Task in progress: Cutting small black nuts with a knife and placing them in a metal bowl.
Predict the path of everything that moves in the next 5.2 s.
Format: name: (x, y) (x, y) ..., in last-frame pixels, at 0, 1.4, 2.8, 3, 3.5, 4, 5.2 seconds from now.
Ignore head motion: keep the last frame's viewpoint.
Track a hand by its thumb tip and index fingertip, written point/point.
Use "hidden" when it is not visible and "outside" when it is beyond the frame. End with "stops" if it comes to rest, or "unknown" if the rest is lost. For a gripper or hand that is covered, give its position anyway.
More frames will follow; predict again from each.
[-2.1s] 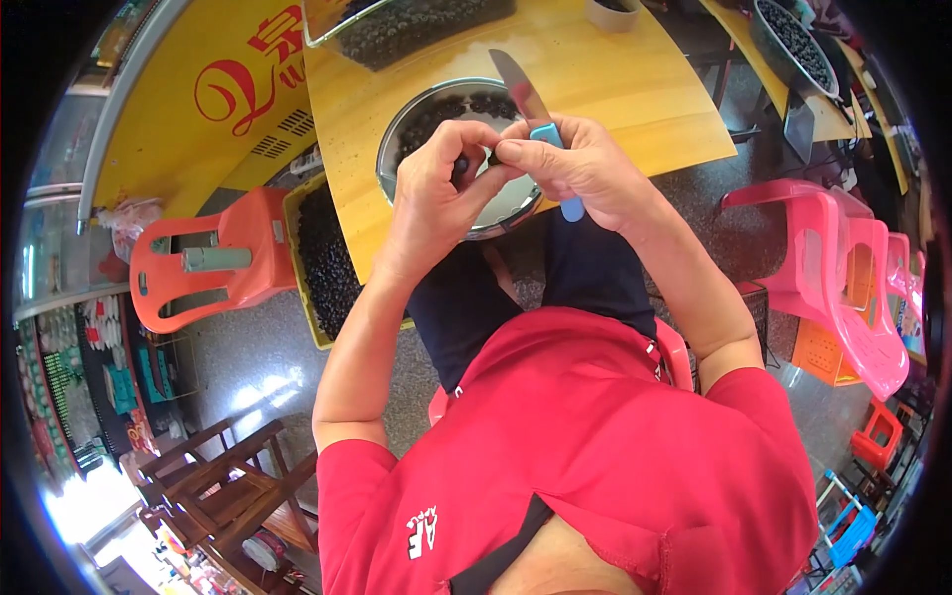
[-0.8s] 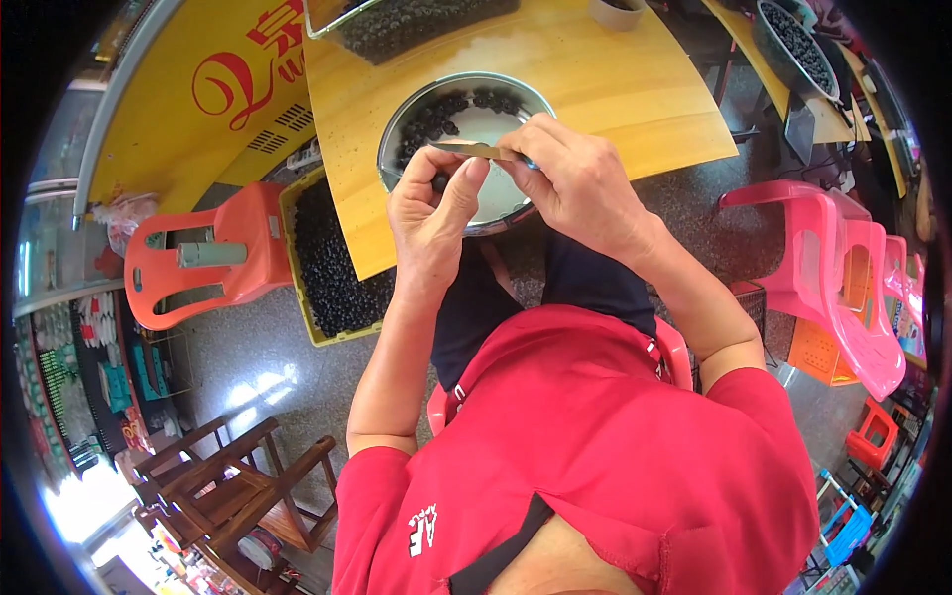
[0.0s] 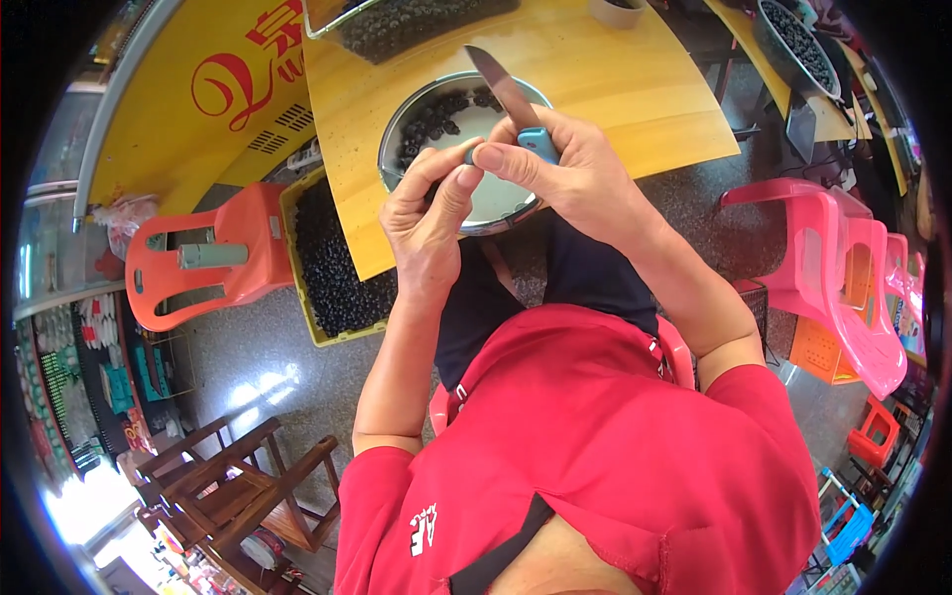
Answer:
knife with blue handle: (527, 125) (564, 113) (543, 113) (546, 115) (541, 115) (539, 122) (472, 179)
small black nut: hidden (484, 126) (494, 153) (494, 148) (493, 152) (483, 152) (453, 170)
handful of black nuts: (433, 190) (438, 147) (450, 183) (444, 184) (448, 191) hidden hidden
left hand: (472, 171)/(472, 145) (479, 135)/(473, 125) (504, 161)/(490, 143) (496, 164)/(489, 145) (499, 168)/(487, 147) (474, 163)/(474, 148) (446, 183)/(444, 167)
right hand: (489, 151)/(490, 156) (535, 124)/(526, 131) (499, 142)/(503, 138) (513, 132)/(506, 137) (507, 139)/(507, 140) (507, 143)/(501, 145) (492, 182)/(487, 170)

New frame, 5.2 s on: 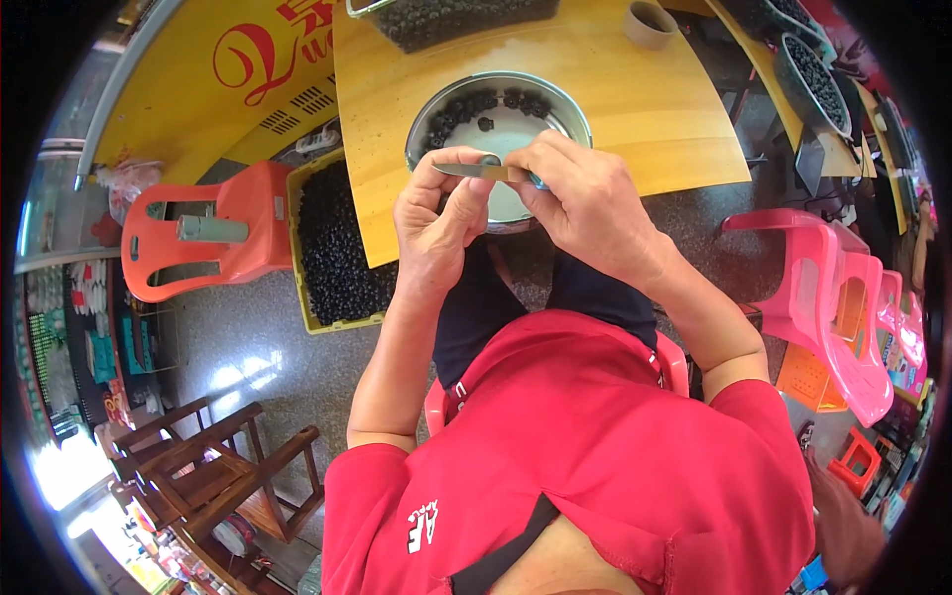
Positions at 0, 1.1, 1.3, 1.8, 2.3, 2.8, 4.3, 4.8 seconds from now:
knife with blue handle: (506, 174) (577, 132) (583, 132) (574, 133) (582, 121) (579, 131) (536, 148) (537, 151)
small black nut: hidden hidden hidden hidden (521, 126) (534, 144) (523, 140) (520, 145)
left hand: (482, 174)/(480, 158) (302, 247)/(317, 239) (309, 218)/(308, 214) (476, 132)/(480, 122) (524, 146)/(521, 124) (538, 160)/(537, 137) (519, 152)/(517, 147) (515, 156)/(514, 149)
right hand: (525, 180)/(522, 167) (574, 138)/(581, 131) (581, 142)/(587, 135) (579, 145)/(584, 139) (569, 129)/(550, 137) (557, 139)/(543, 154) (556, 159)/(559, 147) (554, 161)/(558, 151)

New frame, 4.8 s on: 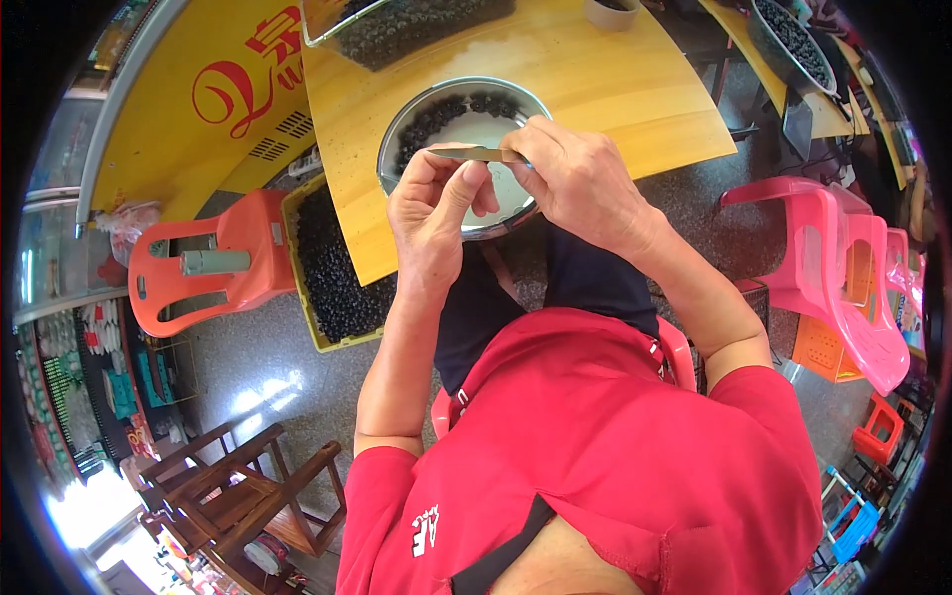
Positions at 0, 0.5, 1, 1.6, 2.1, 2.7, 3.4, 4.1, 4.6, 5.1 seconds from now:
knife with blue handle: (500, 155) (512, 133) (519, 155) (487, 161) (489, 160) (531, 138) (560, 141) (559, 128) (560, 117) (534, 148)
small black nut: (479, 152) (473, 162) (473, 157) (470, 156) (477, 158) (504, 171) (525, 169) (511, 157) (508, 152) (490, 155)
left hand: (475, 164)/(474, 157) (472, 177)/(471, 159) (473, 174)/(472, 156) (469, 172)/(465, 153) (477, 173)/(475, 158) (509, 191)/(500, 172) (527, 189)/(516, 167) (510, 174)/(502, 152) (508, 163)/(504, 145) (487, 163)/(493, 154)
right hand: (519, 162)/(520, 151) (487, 156)/(490, 158) (502, 168)/(502, 152) (510, 166)/(506, 151) (508, 167)/(512, 157) (512, 150)/(502, 156) (540, 150)/(531, 167) (529, 141)/(521, 150) (519, 144)/(516, 137) (520, 154)/(520, 138)

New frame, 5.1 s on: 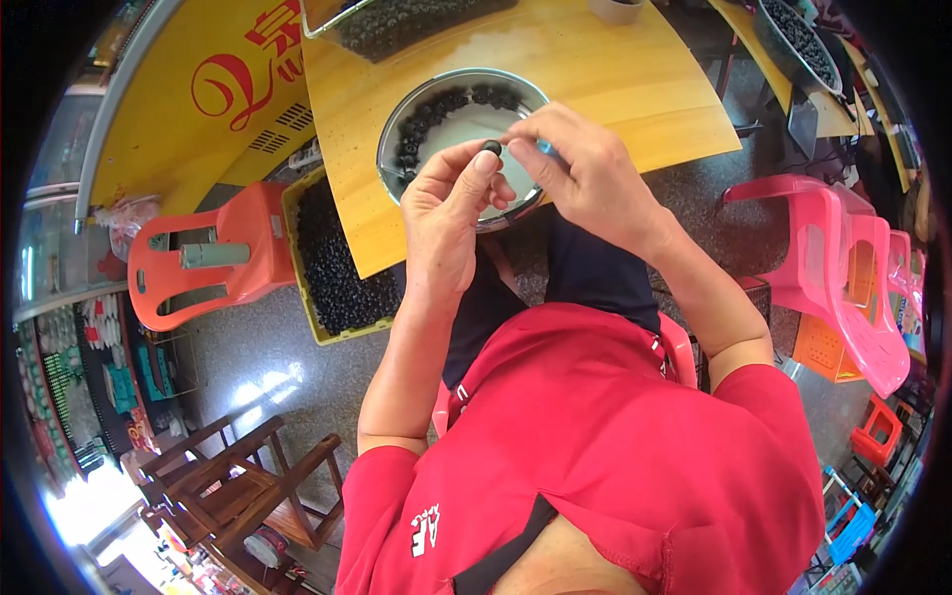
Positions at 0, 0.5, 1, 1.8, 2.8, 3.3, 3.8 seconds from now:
knife with blue handle: (535, 141) (506, 152) (504, 147) (550, 117) (548, 120) (543, 112) (532, 119)
left hand: (488, 156)/(494, 147) (482, 151)/(494, 146) (473, 159)/(482, 151) (484, 109)/(469, 99) (493, 144)/(475, 132) (504, 153)/(490, 131) (489, 144)/(471, 129)
right hand: (522, 147)/(522, 131) (525, 158)/(518, 142) (525, 154)/(520, 140) (549, 122)/(554, 118) (552, 129)/(556, 121) (512, 134)/(507, 136) (503, 130)/(489, 134)

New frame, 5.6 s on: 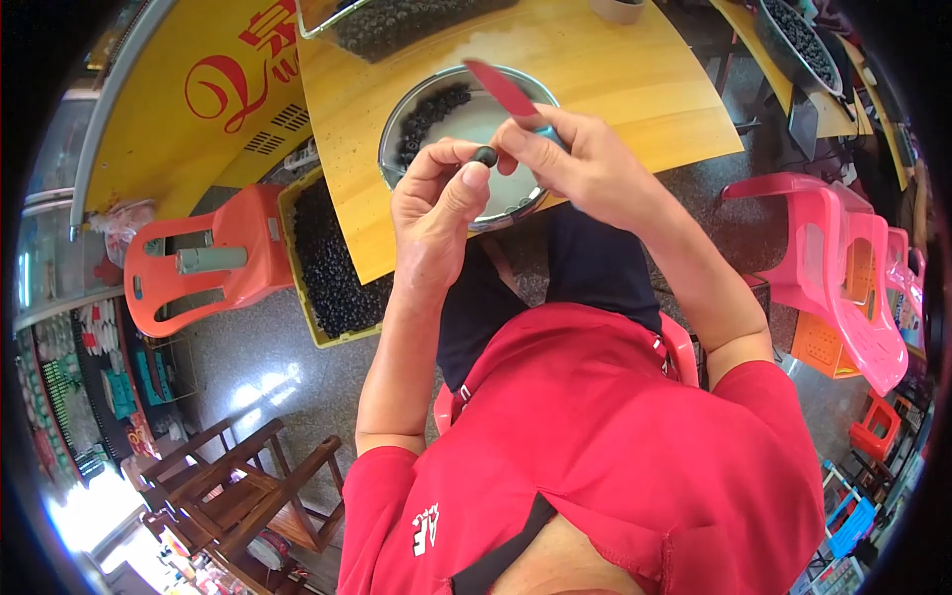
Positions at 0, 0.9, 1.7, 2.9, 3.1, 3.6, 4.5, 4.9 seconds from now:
knife with blue handle: (533, 120) (530, 130) (596, 117) (583, 122) (584, 111) (539, 123) (532, 123) (499, 158)
small black nut: hidden hidden hidden hidden (511, 127) (502, 146) (486, 159) (472, 152)
left hand: (484, 173)/(483, 155) (495, 173)/(487, 156) (483, 100)/(482, 113) (536, 129)/(518, 118) (511, 140)/(493, 124) (499, 164)/(482, 148) (486, 173)/(480, 158) (469, 166)/(460, 156)
right hand: (506, 150)/(505, 154) (508, 160)/(507, 157) (584, 124)/(564, 139) (571, 127)/(555, 146) (570, 116)/(555, 135) (517, 130)/(500, 139) (504, 131)/(504, 143) (505, 169)/(506, 155)

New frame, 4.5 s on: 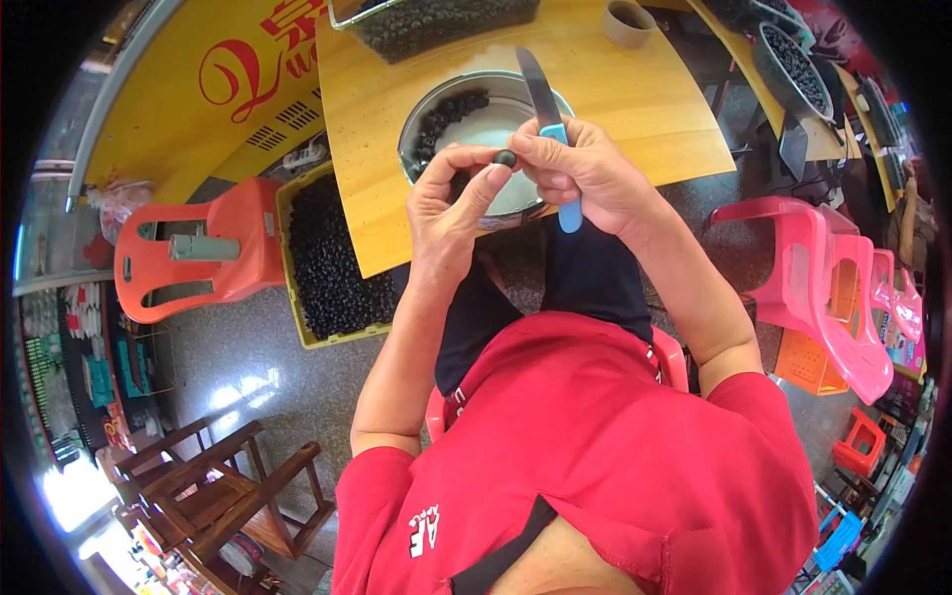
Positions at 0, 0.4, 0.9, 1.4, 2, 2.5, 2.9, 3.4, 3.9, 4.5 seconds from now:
knife with blue handle: (552, 128) (516, 158) (533, 150) (543, 132) (636, 109) (632, 121) (594, 126) (571, 131) (564, 130) (521, 159)
small black nut: hidden hidden hidden hidden hidden hidden (539, 138) (523, 147) (513, 154) (504, 151)
handful of black nuts: (458, 183) (455, 178) (457, 180) (460, 185) (470, 140) (479, 147) (487, 154) (475, 171) (465, 187) (460, 179)
left hand: (505, 170)/(498, 157) (489, 163)/(480, 153) (485, 171)/(478, 153) (508, 177)/(493, 157) (482, 98)/(492, 111) (554, 160)/(547, 141) (540, 153)/(526, 126) (534, 160)/(511, 139) (514, 169)/(507, 150) (501, 164)/(492, 151)
right hand: (526, 132)/(524, 144) (522, 168)/(523, 156) (526, 156)/(533, 145) (514, 140)/(506, 155) (613, 109)/(605, 127) (612, 121)/(602, 138) (568, 127)/(550, 140) (546, 135)/(521, 138) (535, 140)/(526, 145) (534, 165)/(535, 155)

